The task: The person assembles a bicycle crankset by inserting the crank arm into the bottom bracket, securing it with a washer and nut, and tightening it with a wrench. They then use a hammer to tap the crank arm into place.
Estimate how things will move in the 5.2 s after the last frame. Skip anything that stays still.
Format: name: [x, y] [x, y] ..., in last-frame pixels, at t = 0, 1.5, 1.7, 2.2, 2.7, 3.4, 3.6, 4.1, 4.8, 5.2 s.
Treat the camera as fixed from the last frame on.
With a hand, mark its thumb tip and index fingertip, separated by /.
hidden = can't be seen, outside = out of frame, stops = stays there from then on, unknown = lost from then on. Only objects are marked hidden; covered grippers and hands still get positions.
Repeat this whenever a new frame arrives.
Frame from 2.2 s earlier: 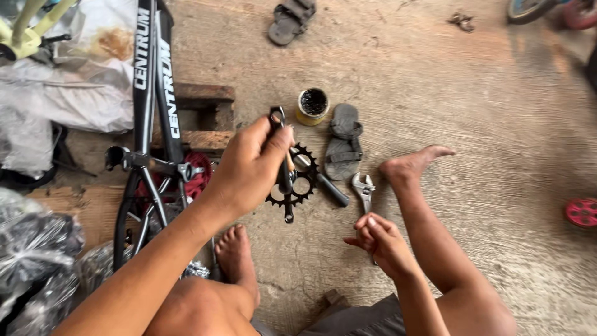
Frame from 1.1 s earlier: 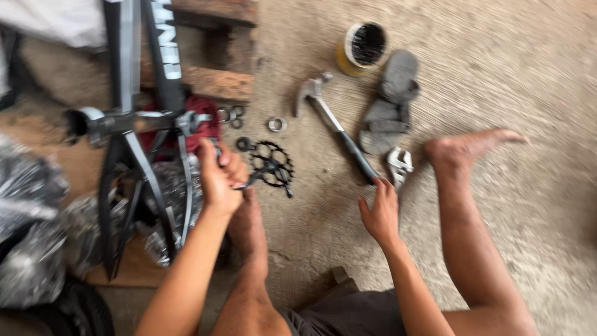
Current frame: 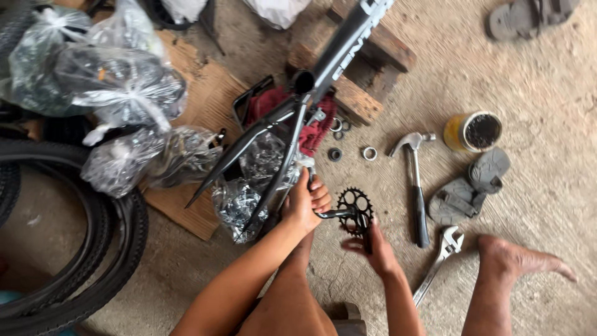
black crank with chainring: [349, 213] [366, 258] [376, 263] [376, 251] [361, 225] [396, 264] [376, 255] outside [364, 197] [351, 170]
left hand: [303, 169]/[312, 189] [363, 272]/[356, 244] [377, 276]/[361, 256] [370, 263]/[360, 250] [361, 239]/[349, 225] [396, 273]/[385, 246] [368, 254]/[364, 235] [353, 319]/[349, 323] [352, 196]/[344, 208] [352, 177]/[347, 184]
right hand: [376, 219]/[355, 220] [358, 297]/[381, 274] [364, 286]/[388, 268] [378, 266]/[388, 263] [363, 231]/[373, 231] [394, 296]/[417, 274] [382, 309]/[405, 291] outside [440, 330]/[434, 330] [404, 286]/[405, 287]

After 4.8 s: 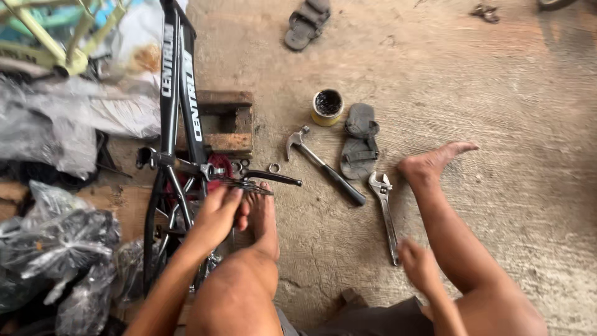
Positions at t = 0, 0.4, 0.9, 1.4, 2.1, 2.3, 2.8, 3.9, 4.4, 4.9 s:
black crank with chainring: [249, 185] [268, 183] [287, 189] [286, 172] [280, 171] [273, 171] [275, 172] [277, 177] [275, 158] [267, 105]
claw hammer with black grip: [324, 165] [324, 165] [324, 165] [324, 165] [324, 165] [324, 165] [316, 156] [317, 182] stops
left hand: [239, 190]/[244, 201] [271, 186]/[272, 193] [286, 190]/[290, 202] [287, 173]/[285, 177] [280, 177]/[274, 179] [273, 178]/[271, 178] [275, 174]/[272, 178] [274, 184]/[266, 182] [269, 170]/[264, 170] [257, 125]/[259, 110]
right hand: [399, 241]/[398, 246] [371, 235]/[375, 236] [374, 236]/[374, 238] [364, 205]/[366, 206] [376, 189]/[380, 188] [368, 204]/[371, 201] [336, 169]/[340, 149] [324, 194]/[331, 179] [321, 195]/[327, 185] [320, 196]/[326, 185]

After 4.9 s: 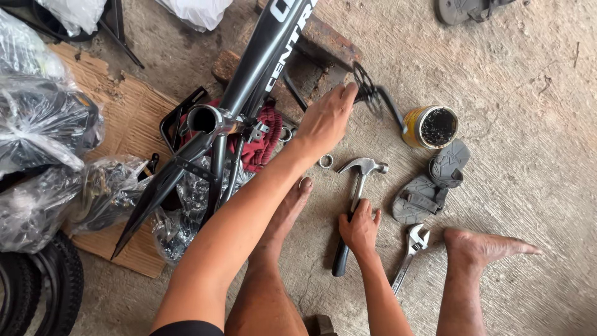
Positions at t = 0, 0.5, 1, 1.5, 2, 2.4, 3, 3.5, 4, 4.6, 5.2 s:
black crank with chainring: [365, 91] [343, 80] [342, 96] [340, 106] [339, 112] stops
claw hammer with black grip: [353, 211] [352, 212] [353, 212] [353, 211] [352, 212] [353, 213] [352, 214] [352, 269] [347, 270] [348, 269] [347, 260]
screwdriver with black wrapped handle: hidden hidden hidden hidden hidden hidden [307, 204] [323, 271] [381, 229] [368, 95] [349, 85]
left hand: [337, 109]/[353, 92] [320, 83]/[331, 69] [320, 95]/[330, 86] [334, 91]/[333, 97] [319, 123]/[320, 116] [238, 234]/[237, 217] [313, 204]/[316, 182] [336, 247]/[340, 215] [413, 177]/[403, 151] [387, 55]/[386, 50] [357, 56]/[360, 50]
right hand: [346, 216]/[359, 208] [346, 216]/[358, 208] [347, 216]/[360, 209] [347, 216]/[360, 208] [347, 217]/[360, 208] [349, 217]/[361, 209] [345, 217]/[359, 208] [344, 257]/[354, 244] [336, 259]/[352, 239] [339, 265]/[350, 251] [338, 263]/[348, 250]

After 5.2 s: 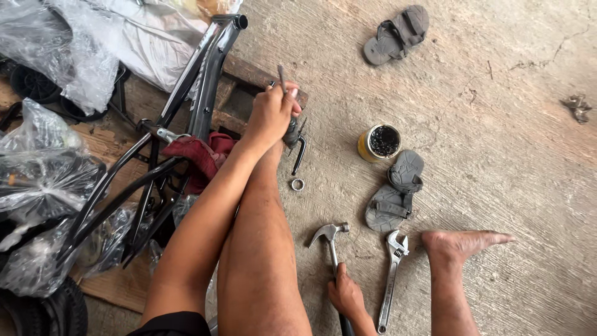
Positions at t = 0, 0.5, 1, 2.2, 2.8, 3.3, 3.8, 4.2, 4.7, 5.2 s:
claw hammer with black grip: [337, 274] [325, 240] [327, 233] [338, 264] stops
screwdriver with black wrapped handle: [288, 112] [266, 113] [252, 130] [317, 69] [320, 85] [318, 94] [299, 85] [289, 69] [303, 71] [310, 77]
left hand: [293, 92]/[296, 89] [265, 79]/[252, 69] [273, 109]/[272, 108] [307, 95]/[304, 95] [314, 108]/[312, 106] [320, 111]/[311, 108] [308, 97]/[298, 72] [304, 77]/[288, 58] [308, 88]/[301, 63] [312, 94]/[305, 66]
right hand: [331, 282]/[339, 268] [453, 222]/[455, 230] [462, 224]/[460, 234] [499, 220]/[484, 227] [503, 229]/[483, 225] [425, 237]/[478, 223] [503, 246]/[484, 224] [498, 226]/[488, 232] stops

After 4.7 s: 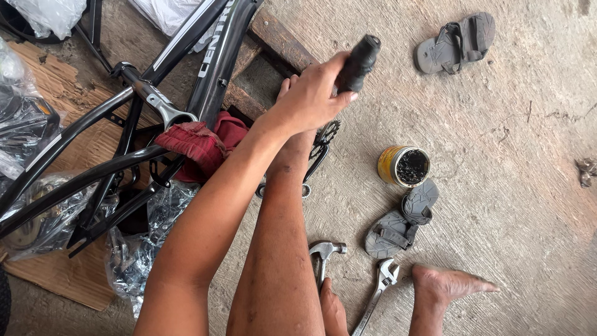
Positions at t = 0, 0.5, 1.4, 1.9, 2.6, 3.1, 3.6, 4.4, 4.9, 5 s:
claw hammer with black grip: [321, 282] [320, 281] [529, 157] [542, 129] outside [572, 150] [505, 166] [574, 140] [569, 209] [539, 213]
screwdriver with black wrapped handle: [354, 71] [363, 82] [361, 95] [363, 101] [363, 104] [362, 106] [364, 109] [362, 109] stops
left hand: [355, 94]/[356, 60] [359, 104]/[361, 65] [361, 118]/[360, 92] [360, 119]/[363, 91] [364, 124]/[371, 103] [363, 126]/[370, 105] [364, 127]/[369, 107] [362, 131]/[372, 106] [361, 133]/[366, 118] [359, 133]/[366, 110]
right hand: [499, 292]/[477, 284] [497, 292]/[478, 283] [511, 164]/[496, 176] [521, 131]/[532, 60] outside [571, 142]/[588, 85] [502, 152]/[509, 106] [525, 163]/[514, 178] [570, 205]/[596, 146] [539, 209]/[559, 154]

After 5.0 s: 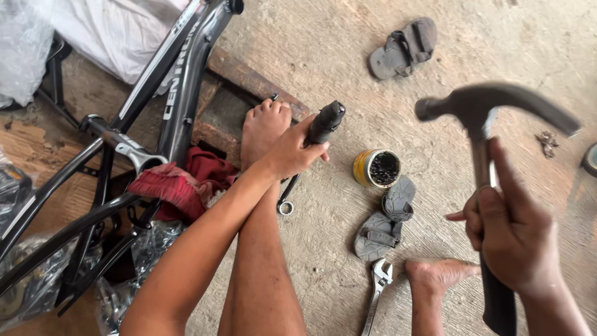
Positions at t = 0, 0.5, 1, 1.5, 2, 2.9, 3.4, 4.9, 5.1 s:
claw hammer with black grip: [489, 196] [450, 211] [446, 213] [442, 219] [440, 220] [438, 223] [428, 226] [417, 244] [401, 236]
screwdriver with black wrapped handle: [323, 127] [321, 131] [327, 137] [326, 140] [325, 144] [318, 168] [304, 173] [261, 175] [272, 167]
left hand: [327, 146]/[330, 125] [323, 151]/[329, 120] [330, 152]/[333, 134] [330, 157]/[330, 139] [331, 161]/[330, 142] [313, 175]/[318, 161] [299, 178]/[307, 163] [280, 190]/[279, 162] [287, 190]/[283, 166]
right hand: [488, 192]/[494, 141] [448, 207]/[451, 165] [441, 211]/[443, 169] [438, 216]/[440, 178] [435, 216]/[436, 179] [435, 222]/[435, 185] [425, 228]/[427, 190] [407, 239]/[405, 190] [392, 230]/[386, 180]

